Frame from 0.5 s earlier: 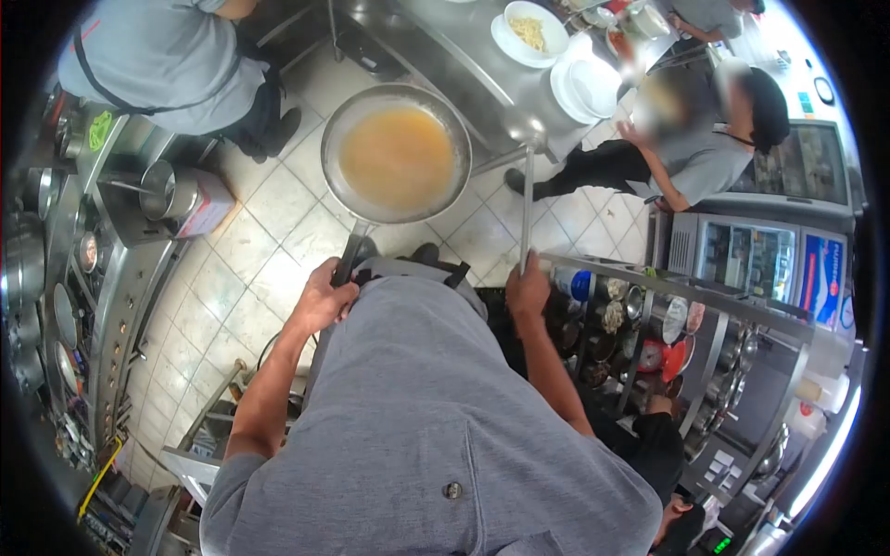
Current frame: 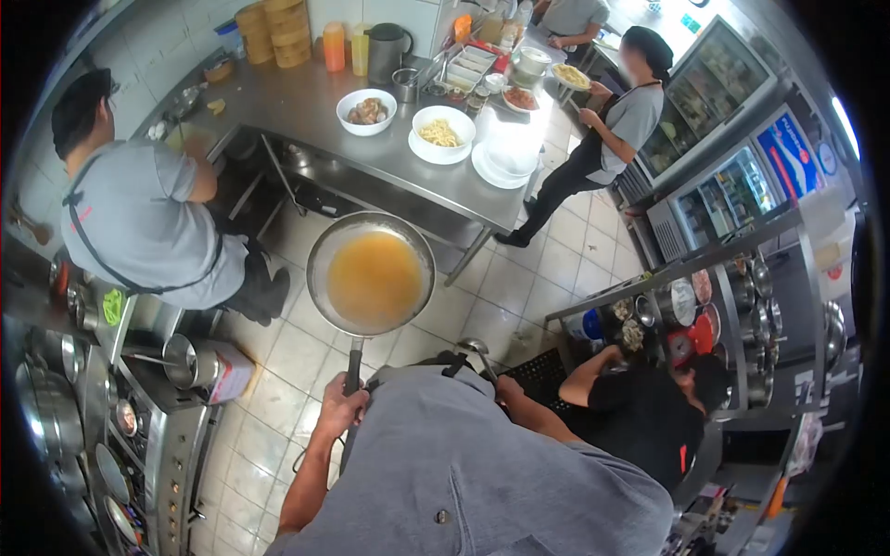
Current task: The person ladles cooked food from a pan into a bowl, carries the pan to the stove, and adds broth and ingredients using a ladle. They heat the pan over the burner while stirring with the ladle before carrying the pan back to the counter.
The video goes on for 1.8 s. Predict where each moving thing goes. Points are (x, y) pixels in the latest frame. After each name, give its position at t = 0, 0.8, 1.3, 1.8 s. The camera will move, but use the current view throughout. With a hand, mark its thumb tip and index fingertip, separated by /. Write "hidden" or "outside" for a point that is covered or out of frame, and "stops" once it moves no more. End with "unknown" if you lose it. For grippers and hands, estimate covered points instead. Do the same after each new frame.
metal frying pan with black handle: (371, 275) (360, 273) (360, 252) (355, 232)
long metal ladle: (487, 366) (477, 349) (499, 332) (501, 254)
left hand: (366, 394)/(361, 387) (353, 387)/(348, 382) (342, 371)/(338, 362) (337, 350)/(333, 344)
right hand: (496, 391)/(497, 390) (473, 372)/(483, 372) (490, 379)/(495, 390) (499, 294)/(499, 315)

